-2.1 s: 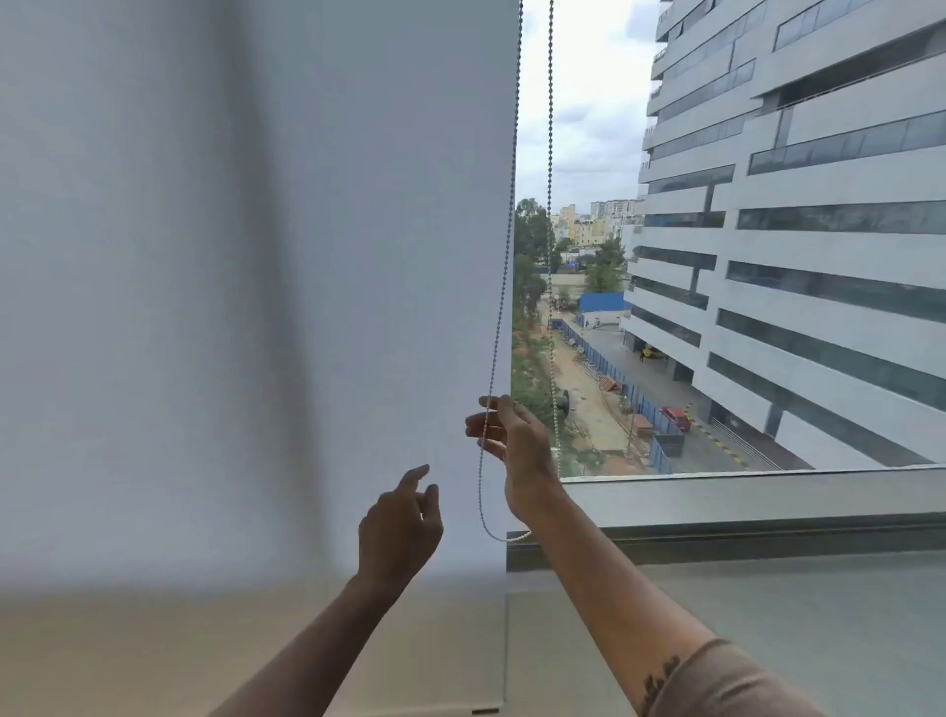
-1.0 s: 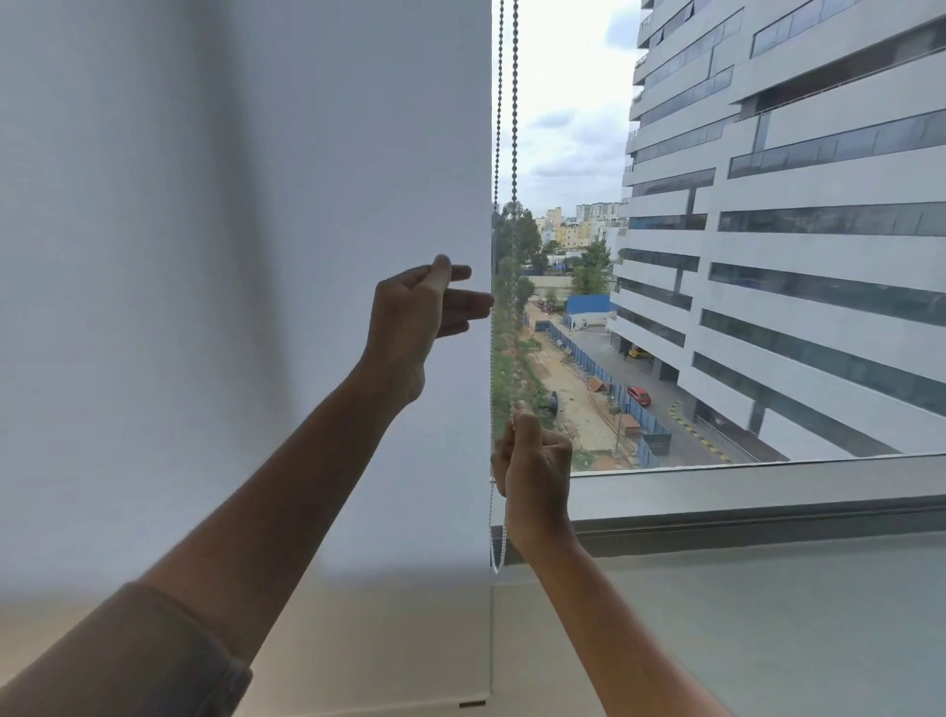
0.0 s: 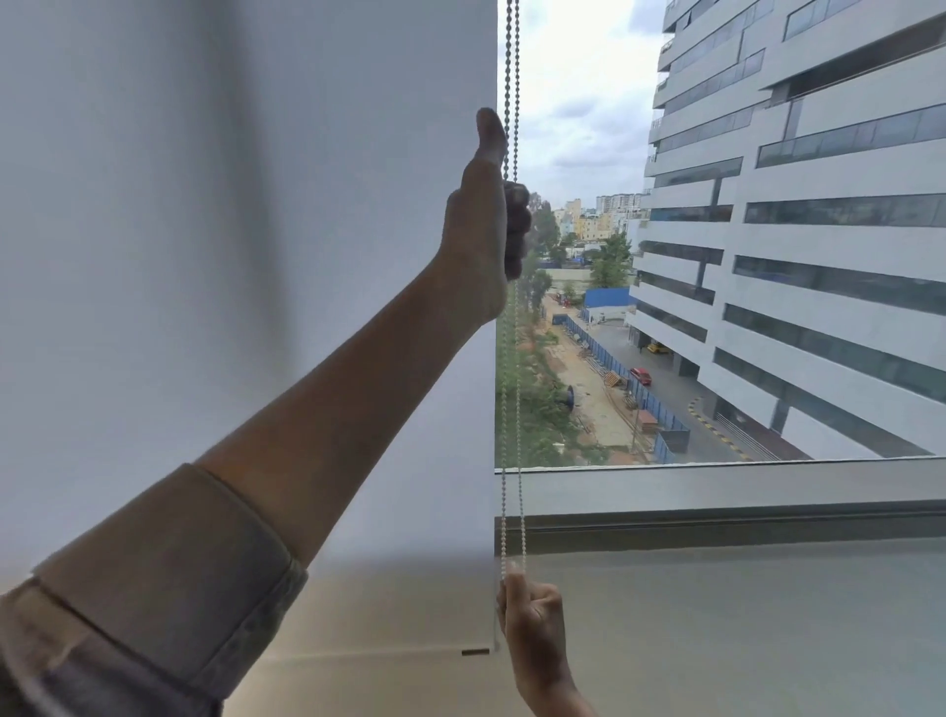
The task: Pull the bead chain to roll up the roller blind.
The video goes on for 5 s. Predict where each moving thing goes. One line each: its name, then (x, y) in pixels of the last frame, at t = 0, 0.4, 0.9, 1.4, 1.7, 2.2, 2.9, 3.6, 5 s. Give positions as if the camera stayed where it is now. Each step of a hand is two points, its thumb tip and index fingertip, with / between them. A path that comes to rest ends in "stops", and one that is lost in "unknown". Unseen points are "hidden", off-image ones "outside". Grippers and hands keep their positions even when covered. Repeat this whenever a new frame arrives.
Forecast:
white bead chain: (511, 310) (525, 322) (508, 267) (520, 282) (522, 283) (543, 301) (523, 328) (524, 298) (497, 342)
grey roller blind: (247, 325) (242, 319) (225, 310) (229, 293) (234, 288) (237, 273) (237, 259) (247, 236) (233, 205)
left hand: (492, 122)/(512, 213) (499, 143)/(494, 238) (513, 292)/(534, 385) (531, 440)/(514, 520) (523, 485)/(501, 554) (536, 563)/(505, 627) (503, 534)/(541, 599) (422, 272)/(501, 307) (493, 111)/(502, 210)
right hand: (504, 564)/(520, 622) (518, 567)/(509, 609) (553, 394)/(529, 406) (531, 201)/(488, 226) (537, 95)/(487, 127) (561, 144)/(582, 170) (545, 210)/(572, 241) (508, 419)/(529, 457) (490, 554)/(512, 607)

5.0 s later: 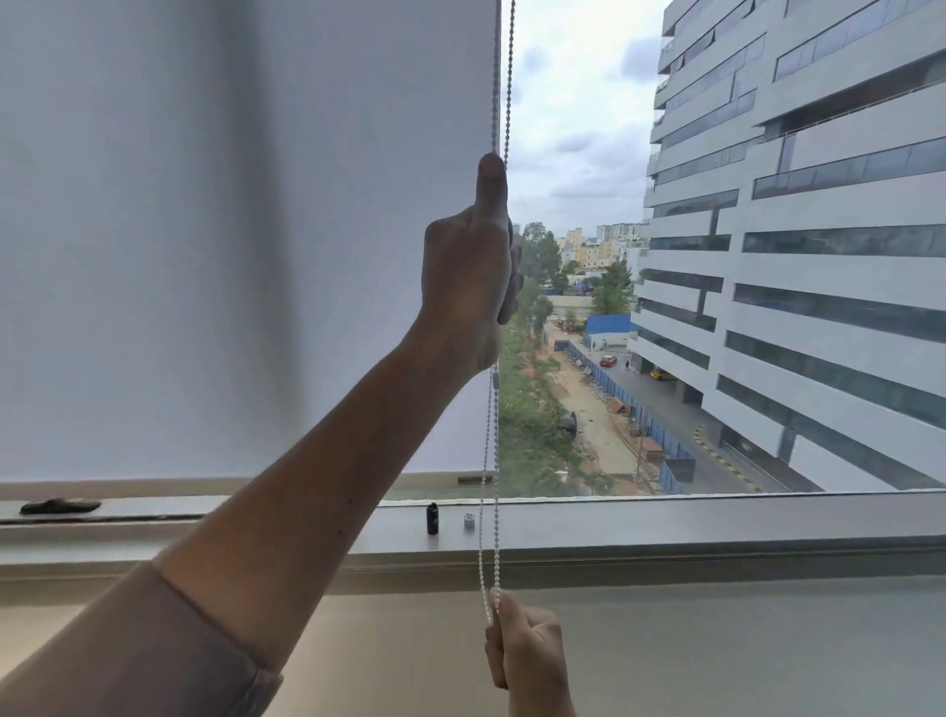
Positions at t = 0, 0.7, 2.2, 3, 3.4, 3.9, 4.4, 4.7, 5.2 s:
white bead chain: (497, 377) (505, 290) (512, 302) (519, 326) (497, 328) (498, 347) (503, 306) (501, 318) (499, 331)
grey roller blind: (248, 247) (233, 223) (217, 192) (240, 171) (231, 166) (246, 145) (265, 124) (274, 112) (260, 98)
left hand: (493, 166)/(502, 257) (507, 314)/(518, 409) (510, 567)/(494, 650) (512, 620)/(480, 691) (480, 595)/(482, 666) (446, 417)/(483, 447) (451, 112)/(509, 170) (484, 43)/(537, 131) (495, 95)/(494, 178)
right hand: (490, 589)/(512, 645) (532, 465)/(501, 493) (543, 64)/(497, 88) (537, 119)/(531, 119) (543, 133)/(581, 154) (518, 227)/(548, 260) (495, 333)/(521, 366) (492, 391)/(515, 419) (493, 450)/(518, 474)

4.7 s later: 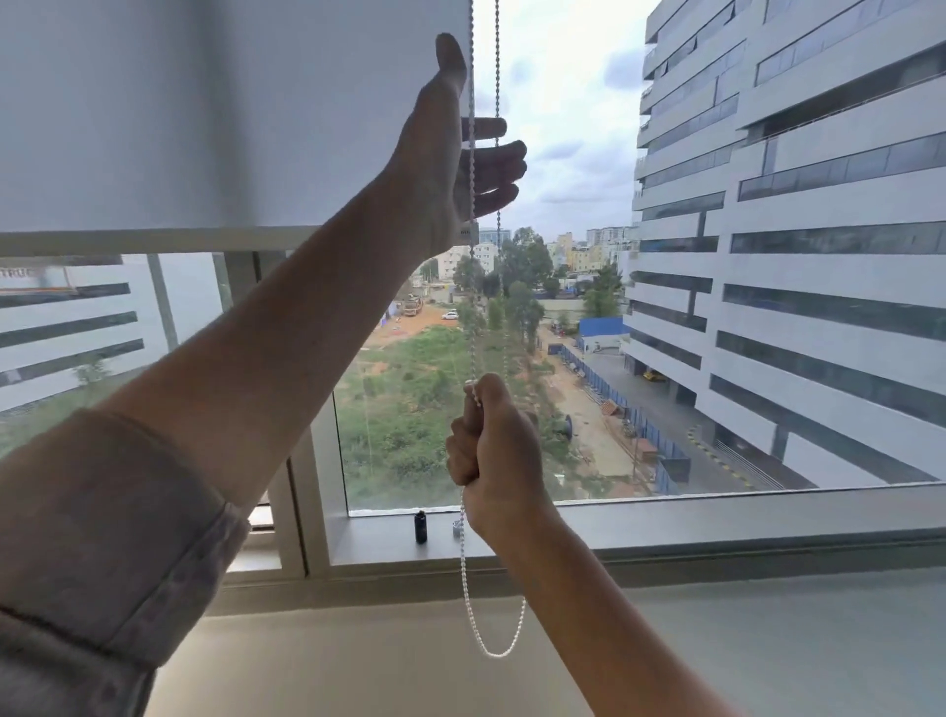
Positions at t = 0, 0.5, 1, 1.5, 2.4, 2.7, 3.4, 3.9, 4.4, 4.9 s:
white bead chain: (473, 325) (470, 338) (472, 365) (485, 319) (508, 368) (501, 372) (485, 329) (480, 354) (488, 232) (490, 325)
grey roller blind: (236, 126) (223, 112) (189, 80) (190, 52) (197, 15) (205, 11) hidden hidden hidden hidden
left hand: (445, 56)/(503, 140) (457, 106)/(457, 188) (462, 175)/(461, 265) (492, 340)/(516, 419) (531, 505)/(508, 581) (495, 495)/(524, 556) (414, 189)/(489, 232) (457, 173)/(472, 267) (492, 254)/(494, 348) (497, 372)/(497, 448)
right hand: (467, 398)/(488, 425) (469, 456)/(494, 480) (483, 462)/(464, 484) (524, 299)/(498, 323) (510, 227)/(529, 259) (512, 250)/(534, 289) (481, 383)/(502, 424) (479, 430)/(495, 468) (497, 423)/(469, 442) (511, 240)/(464, 256)

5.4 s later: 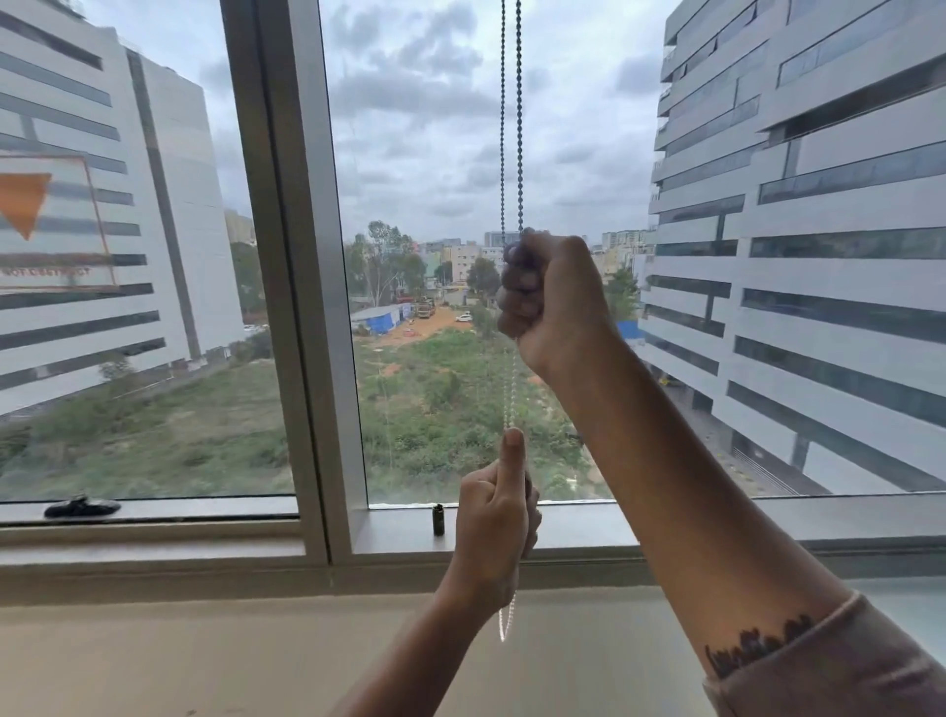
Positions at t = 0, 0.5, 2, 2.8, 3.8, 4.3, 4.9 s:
white bead chain: (513, 355) (515, 344) (499, 381) (500, 319) (496, 322) (514, 338) (534, 339)
left hand: (520, 434)/(512, 501) (476, 421)/(514, 474) (500, 177)/(502, 262) (503, 362)/(525, 429) (517, 431)/(494, 496) (514, 450)/(525, 516) (518, 530)/(547, 551)
right hand: (517, 251)/(521, 260) (531, 275)/(545, 312) (481, 473)/(498, 510) (531, 312)/(497, 336) (520, 211)/(513, 250) (532, 237)/(522, 277) (537, 408)/(528, 442)

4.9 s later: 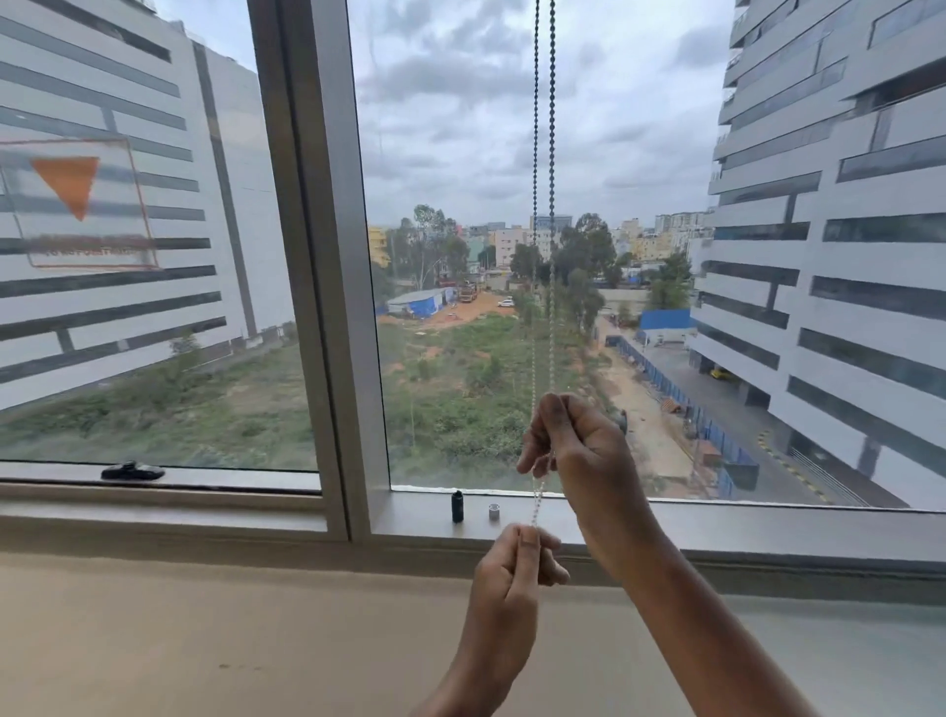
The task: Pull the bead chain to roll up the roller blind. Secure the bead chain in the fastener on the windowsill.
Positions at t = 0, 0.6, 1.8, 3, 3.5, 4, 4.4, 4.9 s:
white bead chain: (550, 325) (540, 333) (585, 348) (634, 381) (595, 374) (598, 369) (613, 375) (591, 378)
black fastener body: (457, 506) (457, 506) (455, 500) (472, 522) (462, 519) (455, 515) (446, 513) (446, 510)
left hand: (526, 528)/(555, 552) (509, 566)/(514, 568) (464, 518)/(460, 504) (486, 546)/(468, 511) (476, 541)/(470, 510) (462, 538)/(459, 506) (454, 536)/(450, 504) (454, 534)/(449, 499)
right hand: (549, 400)/(537, 437) (542, 514)/(541, 524) (525, 527)/(518, 519) (491, 526)/(484, 515) (489, 539)/(490, 514) (493, 511)/(499, 496) (481, 510)/(486, 492) (501, 522)/(496, 511)

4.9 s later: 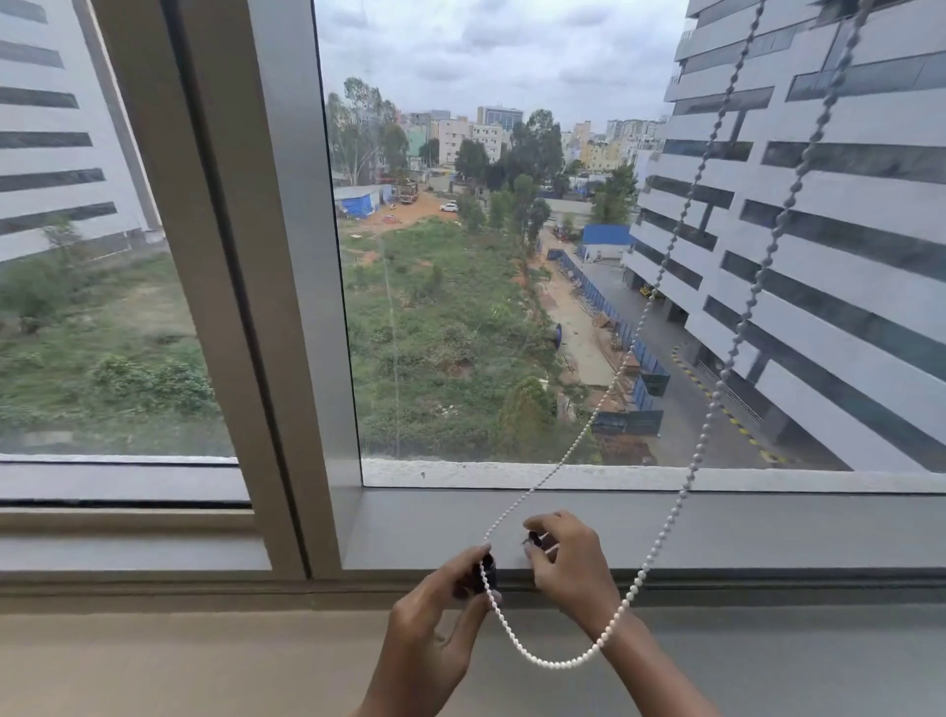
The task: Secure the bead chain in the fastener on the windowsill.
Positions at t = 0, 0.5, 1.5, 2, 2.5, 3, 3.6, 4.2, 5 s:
white bead chain: (729, 362) (754, 373) (767, 381) (786, 373) (762, 372) (795, 369) (748, 381) (696, 363) (597, 372)
black fastener body: (482, 574) (503, 581) (514, 596) (508, 593) (505, 599) (501, 604) (498, 614) (518, 631) (535, 618)
small grey fastener cap: (538, 541) (566, 561) (520, 573) (516, 575) (512, 579) (506, 586) (506, 586) (519, 606) (538, 600)
left hand: (491, 601)/(484, 550) (515, 607)/(489, 535) (526, 618)/(494, 529) (521, 615)/(483, 519) (519, 616)/(478, 517) (515, 624)/(468, 520) (515, 634)/(480, 532) (525, 647)/(534, 593) (537, 628)/(548, 594)
right hand: (536, 547)/(528, 529) (567, 578)/(564, 548) (536, 568)/(511, 547) (533, 562)/(503, 552) (526, 564)/(495, 560) (521, 572)/(488, 564) (512, 576)/(492, 568) (525, 611)/(529, 589) (545, 627)/(534, 602)

